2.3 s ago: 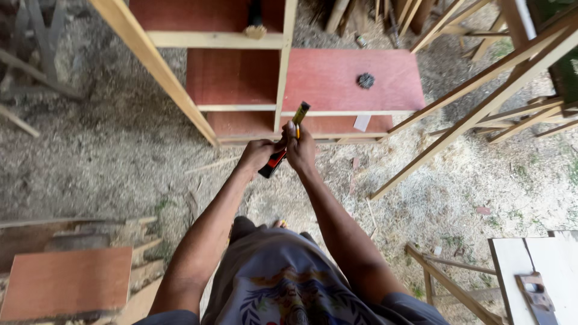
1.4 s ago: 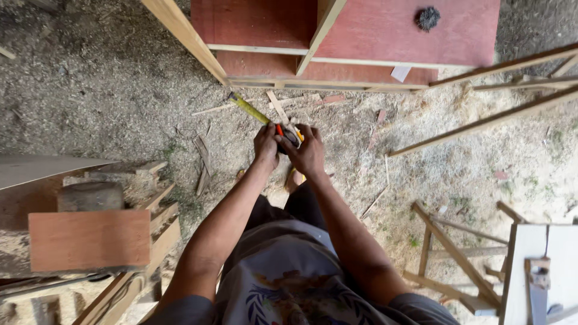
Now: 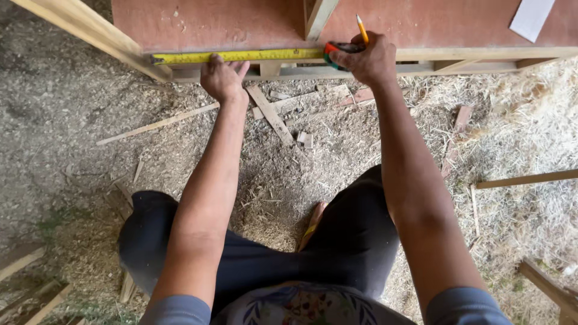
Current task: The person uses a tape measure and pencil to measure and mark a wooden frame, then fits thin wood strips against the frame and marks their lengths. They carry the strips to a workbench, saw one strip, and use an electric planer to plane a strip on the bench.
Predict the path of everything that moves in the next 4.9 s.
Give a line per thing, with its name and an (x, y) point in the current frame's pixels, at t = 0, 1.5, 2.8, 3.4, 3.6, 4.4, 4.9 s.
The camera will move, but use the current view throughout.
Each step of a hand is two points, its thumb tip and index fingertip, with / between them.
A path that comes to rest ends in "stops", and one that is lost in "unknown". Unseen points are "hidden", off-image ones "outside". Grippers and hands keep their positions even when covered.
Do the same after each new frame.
tape measure: (339, 55) (339, 41) stops
yellow pencil: (362, 30) (297, 64) (332, 60) (327, 73) (323, 73) stops
left hand: (212, 49)/(221, 48) (255, 41)/(262, 47) (259, 45)/(264, 47) stops
right hand: (330, 54)/(352, 45) (310, 58)/(300, 47) (306, 51)/(309, 63) (310, 59)/(319, 60) (308, 64)/(319, 63) stops

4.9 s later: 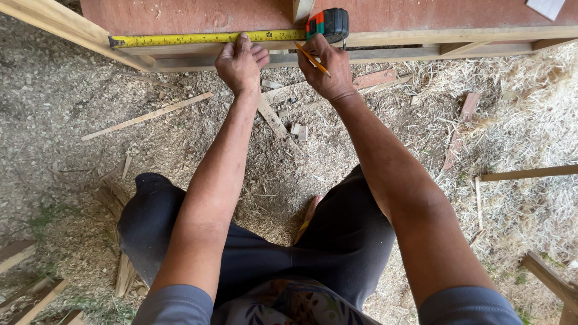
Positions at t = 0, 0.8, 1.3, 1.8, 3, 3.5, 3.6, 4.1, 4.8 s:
tape measure: (330, 24) (329, 23) (328, 24) (328, 24) (328, 24) (328, 23) (329, 23) (324, 24) (271, 88)
yellow pencil: (313, 60) (313, 58) (312, 58) (313, 57) (313, 57) (315, 57) (320, 57) (331, 25) (280, 80)
left hand: (243, 32)/(249, 34) (243, 31)/(249, 34) (243, 32)/(249, 34) (243, 31)/(249, 34) (242, 31)/(248, 35) (242, 30)/(249, 34) (243, 31)/(249, 33) (242, 28)/(249, 30) (250, 66)/(251, 65)
right hand: (301, 51)/(308, 51) (300, 49)/(308, 49) (300, 49)/(308, 49) (299, 49)/(308, 48) (300, 49)/(309, 49) (302, 48)/(309, 49) (308, 44)/(313, 49) (302, 36)/outside (265, 117)/(278, 85)

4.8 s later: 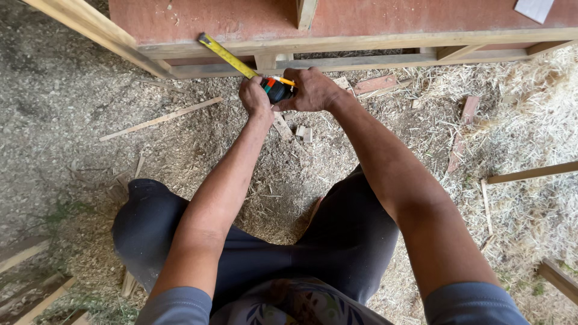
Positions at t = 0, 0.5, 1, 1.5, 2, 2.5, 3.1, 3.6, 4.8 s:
tape measure: (277, 89) (277, 88) (280, 91) (285, 92) (290, 89) (294, 93) (387, 105) hidden hidden
yellow pencil: (285, 81) (284, 79) (288, 77) (290, 70) (295, 55) (307, 38) (499, 10) hidden hidden
left hand: (258, 69)/(259, 69) (262, 68)/(262, 71) (265, 69)/(270, 72) (271, 62)/(280, 70) (286, 63)/(292, 67) (294, 53)/(303, 59) (365, 64)/(377, 77) unknown
right hand: (271, 115)/(284, 87) (267, 110)/(280, 87) (268, 111)/(279, 79) (274, 107)/(286, 82) (279, 50)/(288, 53) (293, 29)/(294, 32) (453, 45)/(420, 46) unknown

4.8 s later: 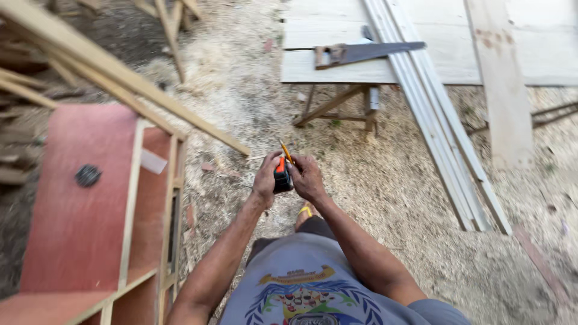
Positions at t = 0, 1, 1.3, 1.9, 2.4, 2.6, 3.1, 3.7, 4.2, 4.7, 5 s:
tape measure: (282, 175) (326, 56) (318, 33) (319, 27) stops
yellow pencil: (286, 152) (338, 52) (335, 26) (338, 23) (343, 23) (345, 27) (351, 31) stops
hand saw with wooden handle: (363, 52) (363, 52) (363, 52) (363, 52) (363, 52) (363, 52) (374, 55) (369, 66) (412, 65) (453, 134) (459, 168)
left hand: (277, 158)/(284, 151) (333, 62)/(325, 55) (329, 40)/(323, 29) (343, 27)/(336, 31) (347, 28)/(340, 30) (349, 35)/(341, 32) (357, 61)/(351, 50) (356, 61)/(353, 56) (395, 71)/(394, 70) (439, 144)/(439, 143) (447, 175)/(448, 174)
right hand: (289, 164)/(288, 155) (334, 58)/(335, 63) (327, 26)/(333, 35) (339, 11)/(340, 17) (356, 29)/(358, 31) (363, 31)/(366, 33) (360, 43)/(362, 46) (371, 62)/(374, 69) (371, 75)/(401, 80) (408, 155)/(426, 166) (404, 185)/(407, 196)

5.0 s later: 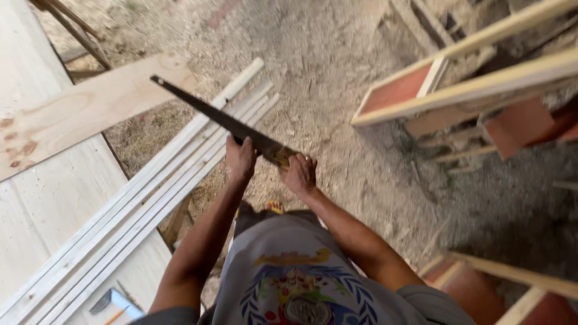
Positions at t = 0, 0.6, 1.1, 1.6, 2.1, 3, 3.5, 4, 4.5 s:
yellow pencil: (116, 317) (116, 317) (116, 317) (116, 317) (116, 317) outside (107, 253) (128, 245) (128, 216)
hand saw with wooden handle: (233, 125) (224, 118) (236, 93) (209, 99) (123, 243) outside outside outside outside
long thin wood strip: (154, 224) (154, 224) (154, 224) (154, 224) (154, 224) (154, 224) (154, 224) (154, 224) (186, 195)
left hand: (250, 135)/(246, 134) (238, 132)/(235, 135) (249, 103)/(247, 108) (244, 105)/(238, 108) (156, 218)/(157, 230) (147, 320)/(148, 324) (134, 287)/(123, 305) (136, 255)/(130, 265) (121, 230)/(131, 231)
right hand: (279, 168)/(289, 162) (261, 175)/(272, 171) (272, 137)/(282, 134) (262, 129)/(268, 121) (190, 217)/(184, 205) outside (108, 256)/(91, 255) (124, 244)/(117, 237) (124, 223)/(143, 222)

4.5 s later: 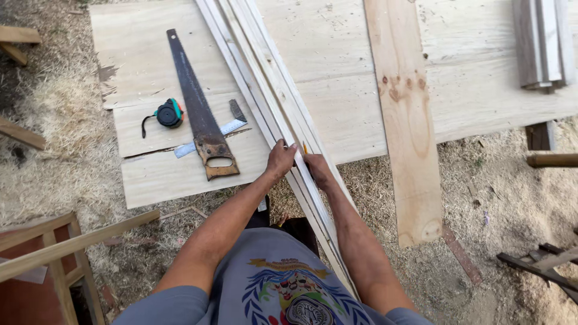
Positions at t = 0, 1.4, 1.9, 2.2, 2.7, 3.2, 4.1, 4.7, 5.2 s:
yellow pencil: (305, 149) (285, 215) (186, 251) (117, 262) (5, 324) outside outside outside outside
long thin wood strip: (297, 158) (257, 145) (193, 176) (141, 191) (66, 230) (16, 280) outside outside outside
left hand: (296, 142)/(290, 143) (263, 181)/(242, 181) (129, 262)/(114, 254) (28, 309)/(14, 303) outside outside outside outside outside
right hand: (301, 151)/(295, 162) (285, 240)/(265, 227) (161, 265)/(167, 253) (87, 288)/(112, 272) outside outside outside outside outside

